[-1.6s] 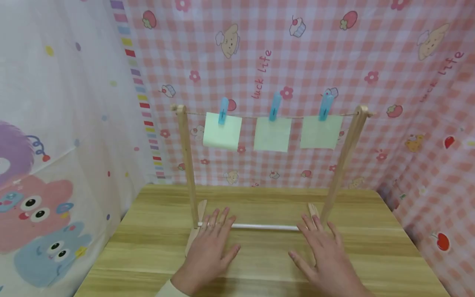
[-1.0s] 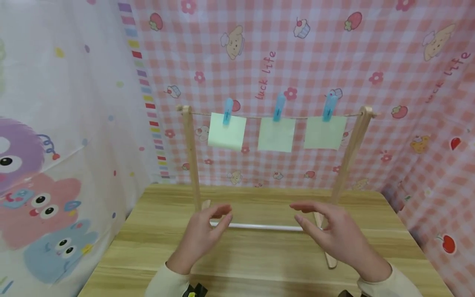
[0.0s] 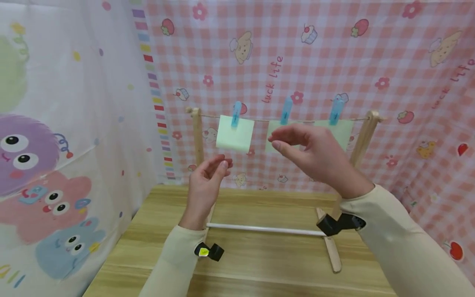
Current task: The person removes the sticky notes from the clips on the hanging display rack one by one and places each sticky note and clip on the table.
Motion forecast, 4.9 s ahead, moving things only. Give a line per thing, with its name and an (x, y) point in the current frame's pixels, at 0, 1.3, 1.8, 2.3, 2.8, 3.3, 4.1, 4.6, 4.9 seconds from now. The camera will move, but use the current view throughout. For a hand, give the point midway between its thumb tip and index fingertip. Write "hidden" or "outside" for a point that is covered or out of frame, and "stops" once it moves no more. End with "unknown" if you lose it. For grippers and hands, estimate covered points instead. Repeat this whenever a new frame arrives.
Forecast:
pale green sticky note: (235, 134) (235, 134) (236, 134) (236, 133) (237, 133) (237, 133) (235, 138) (228, 155) (223, 171)
blue clothespin: (236, 115) (236, 116) (236, 116) (236, 117) (236, 115) (238, 114) (238, 106) (237, 112) (243, 132)
left hand: (226, 159) (221, 142) (222, 142) (223, 143) (224, 143) (224, 143) (223, 148) (216, 165) (212, 181)
right hand: (268, 142) (241, 105) (238, 104) (237, 106) (236, 106) (237, 104) (238, 96) (238, 104) (244, 124)

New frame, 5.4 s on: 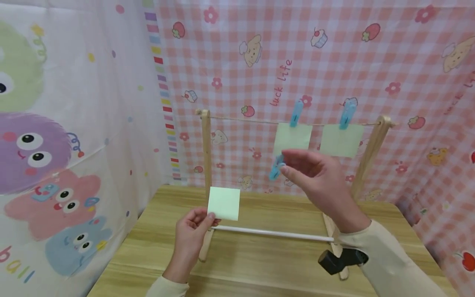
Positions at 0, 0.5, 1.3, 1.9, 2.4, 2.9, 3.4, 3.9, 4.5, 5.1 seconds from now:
pale green sticky note: (224, 203) (222, 229) (224, 262) (226, 275) (228, 279) stops
blue clothespin: (277, 169) (304, 202) (316, 256) (323, 282) (326, 295) outside stops
left hand: (214, 211) (213, 234) (215, 266) (213, 271) (210, 267) (222, 238) (246, 202) (257, 176) (267, 160) (275, 153)
right hand: (278, 160) (302, 194) (317, 250) (323, 275) (323, 278) (327, 256) (329, 217) (327, 182) (316, 137) (309, 109)

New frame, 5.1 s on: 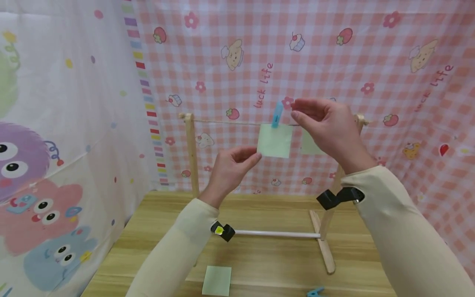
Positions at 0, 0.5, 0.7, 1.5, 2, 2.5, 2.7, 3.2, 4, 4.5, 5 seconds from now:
pale green sticky note: (275, 141) (274, 141) (275, 141) (274, 141) (273, 142) (266, 149) (260, 154) (242, 179) (231, 215) (219, 243) (215, 265)
blue clothespin: (277, 116) (277, 115) (276, 116) (276, 116) (278, 110) (284, 111) (288, 121) (308, 153) (310, 202) (315, 219) (316, 238)
left hand: (259, 154) (262, 151) (262, 150) (259, 149) (258, 150) (253, 157) (246, 162) (231, 186) (222, 219) (210, 246) (204, 264)
right hand: (288, 110) (278, 106) (277, 105) (276, 106) (277, 100) (284, 104) (289, 115) (311, 148) (312, 194) (317, 212) (318, 229)

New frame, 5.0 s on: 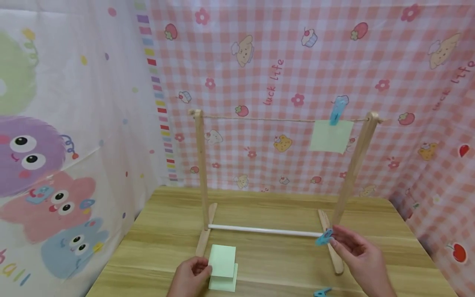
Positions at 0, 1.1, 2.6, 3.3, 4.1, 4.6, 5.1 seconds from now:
pale green sticky note: (222, 261) (211, 268) (230, 294) stops
blue clothespin: (324, 238) (325, 268) (321, 281) stops
left hand: (211, 259) (200, 268) (213, 233) (249, 196) (286, 169) (297, 157) (306, 151)
right hand: (327, 229) (324, 261) (332, 244) (343, 188) (347, 145) (346, 121) (349, 106)

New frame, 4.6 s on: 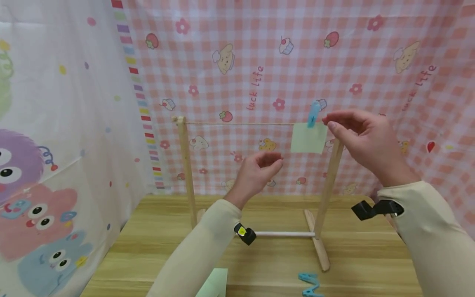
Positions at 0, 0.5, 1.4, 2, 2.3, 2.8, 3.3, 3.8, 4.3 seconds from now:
pale green sticky note: (309, 138) (309, 138) (309, 139) (309, 139) (306, 146) (281, 156) (260, 215) (235, 245) (213, 262)
blue clothespin: (313, 116) (313, 116) (313, 115) (315, 112) (316, 109) (319, 127) (323, 166) (320, 212) (315, 247)
left hand: (279, 159) (288, 153) (292, 151) (291, 152) (286, 158) (265, 170) (250, 201) (227, 229) (206, 247)
right hand: (321, 123) (324, 109) (309, 106) (313, 102) (317, 101) (322, 120) (326, 160) (321, 204) (315, 239)

